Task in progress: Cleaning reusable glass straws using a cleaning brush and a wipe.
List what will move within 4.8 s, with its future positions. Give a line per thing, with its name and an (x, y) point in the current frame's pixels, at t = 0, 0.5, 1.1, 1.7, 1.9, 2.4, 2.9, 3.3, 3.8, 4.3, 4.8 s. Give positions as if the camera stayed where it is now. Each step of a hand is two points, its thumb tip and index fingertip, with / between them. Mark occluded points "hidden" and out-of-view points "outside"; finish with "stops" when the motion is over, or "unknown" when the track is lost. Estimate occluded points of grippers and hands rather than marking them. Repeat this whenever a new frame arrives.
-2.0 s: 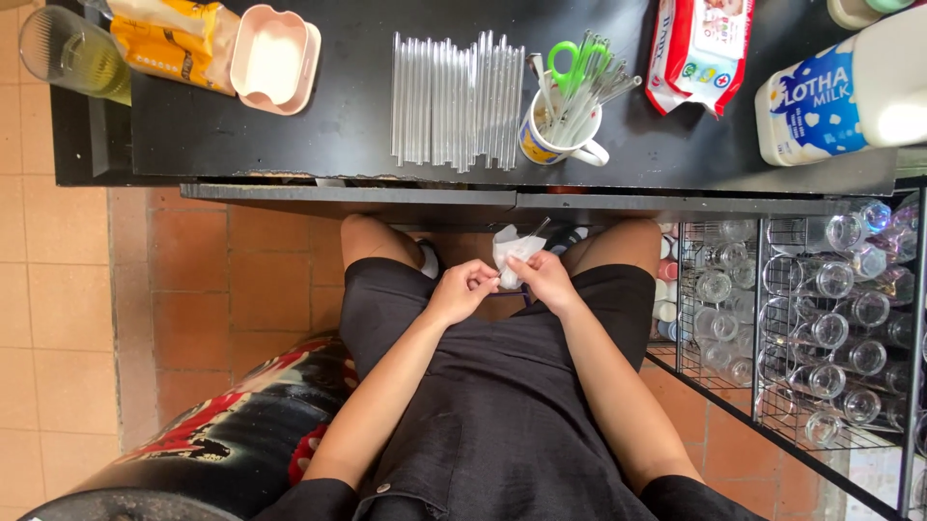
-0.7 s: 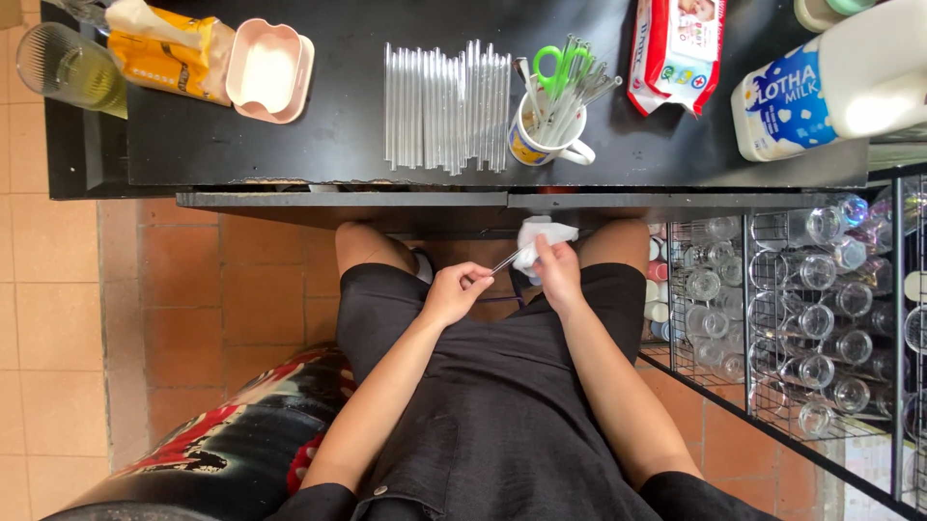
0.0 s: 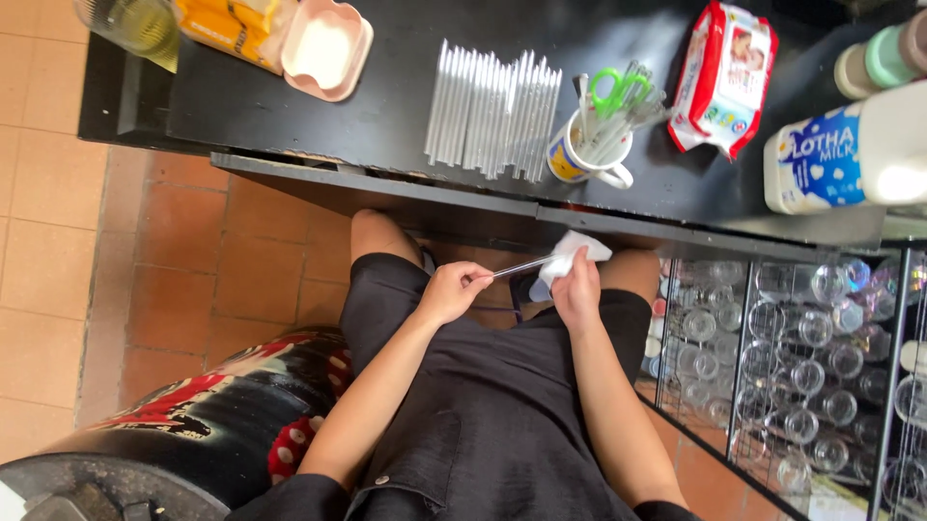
white wipe: (571, 256) (555, 263) (554, 267) (553, 273) (551, 269) (556, 271) (563, 270) (553, 271) (562, 272) (561, 274) (536, 277)
clear glass straw: (524, 266) (410, 124) (434, 116) stops
clear glass straw: hidden hidden hidden hidden (648, 155) (563, 278) (546, 279) (544, 269) (548, 279) (552, 282) (540, 284)
left hand: (489, 279)/(490, 274) (386, 175)/(384, 174) (464, 153)/(459, 128) (703, 129)/(705, 112) (623, 142)/(627, 125) (515, 292)/(513, 290) (517, 300)/(523, 298) (512, 292)/(521, 289) (513, 303)/(521, 296) (513, 299)/(519, 295) (505, 299)/(513, 293)
right hand: (584, 245)/(570, 245) (567, 252)/(555, 253) (566, 258)/(553, 249) (564, 261)/(550, 256) (562, 259)/(546, 253) (576, 268)/(554, 254) (559, 266)/(552, 265) (582, 262)/(559, 265) (564, 264)/(554, 266) (569, 267)/(556, 266) (535, 278)/(531, 283)

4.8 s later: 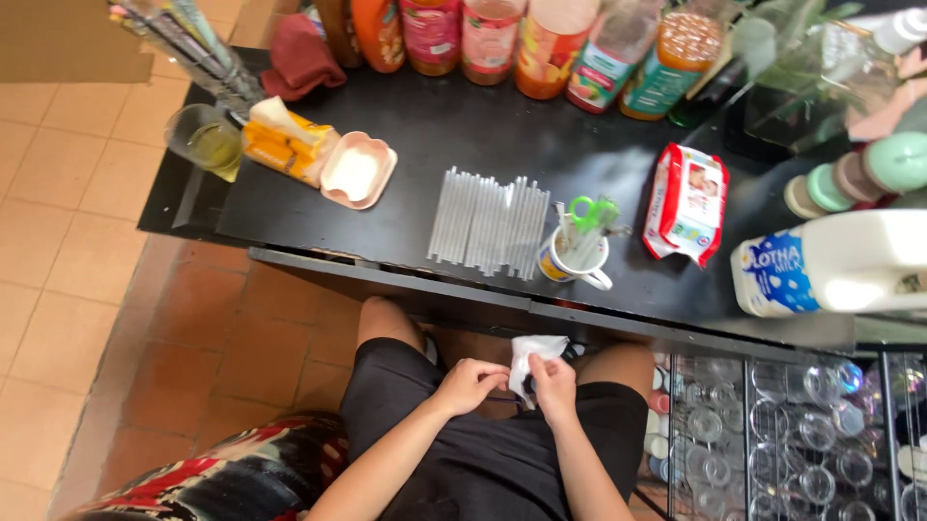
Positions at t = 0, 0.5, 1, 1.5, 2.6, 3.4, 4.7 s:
white wipe: (533, 359) (548, 354) (563, 353) (531, 362) (555, 352) (535, 354) (545, 353)
right hand: (532, 359)/(528, 364) (557, 347)/(547, 352) (570, 342)/(560, 343) (532, 355)/(525, 356) (558, 346)/(551, 349) (533, 350)/(525, 351) (548, 349)/(542, 355)

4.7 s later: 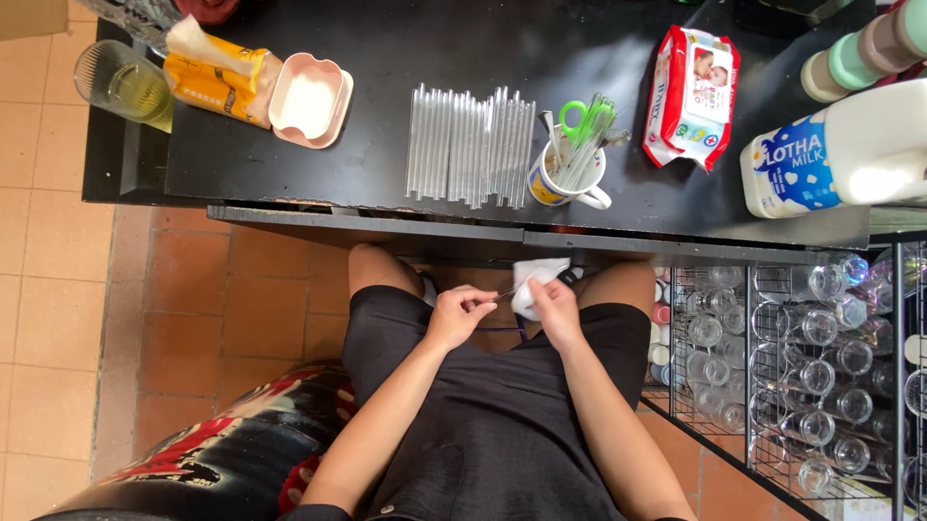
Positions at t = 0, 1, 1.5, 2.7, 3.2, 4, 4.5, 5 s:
white wipe: (536, 282) (511, 292) (494, 301) (513, 290) (517, 291) (521, 292) (514, 278) (547, 279)
clear glass straw: (521, 288) (525, 285) (488, 290) (393, 152) stops
clear glass straw: hidden hidden hidden hidden hidden (485, 184) (520, 270) (529, 282)
left hand: (493, 306)/(495, 294) (494, 307)/(496, 303) (473, 281)/(477, 276) (394, 191)/(379, 185) (556, 126)/(561, 96) (382, 176)/(393, 181) (465, 286)/(462, 291) (488, 304)/(496, 298)
right hand: (538, 277)/(533, 284) (505, 299)/(500, 297) (493, 310)/(486, 310) (516, 283)/(505, 292) (529, 277)/(503, 274) (530, 277)/(506, 272) (524, 279)/(507, 269) (551, 272)/(541, 264)

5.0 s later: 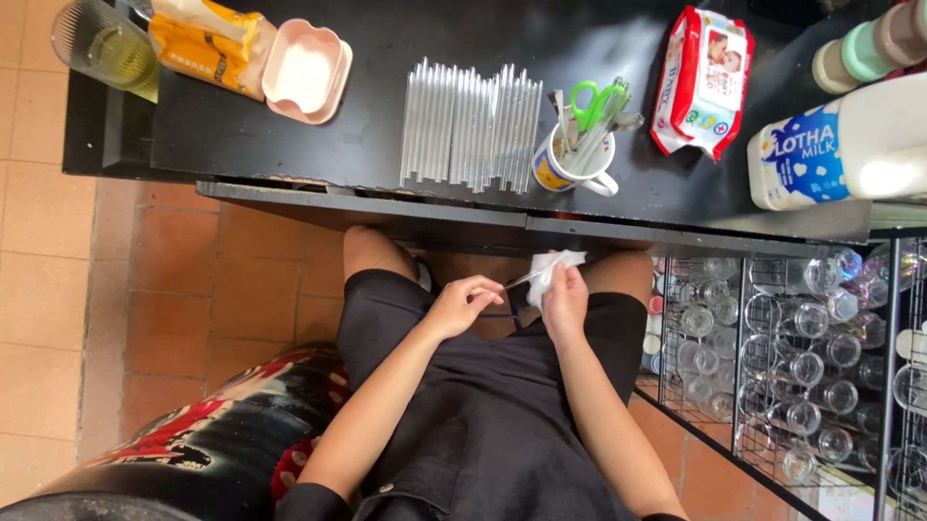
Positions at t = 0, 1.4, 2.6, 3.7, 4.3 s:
white wipe: (552, 272) (513, 284) (566, 272) (557, 267) (550, 270)
right hand: (555, 266)/(546, 257) (514, 280)/(508, 276) (566, 257)/(556, 260) (562, 258)/(553, 251) (549, 262)/(542, 258)

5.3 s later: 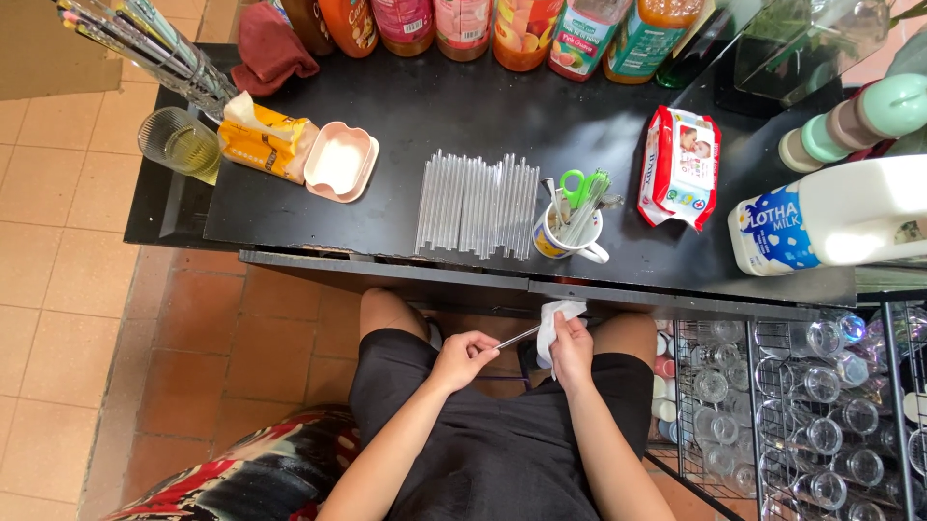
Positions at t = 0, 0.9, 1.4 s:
white wipe: (556, 326) (530, 333) (509, 344)
right hand: (561, 313)/(552, 308) (529, 331)/(522, 328) (510, 341)/(505, 343)

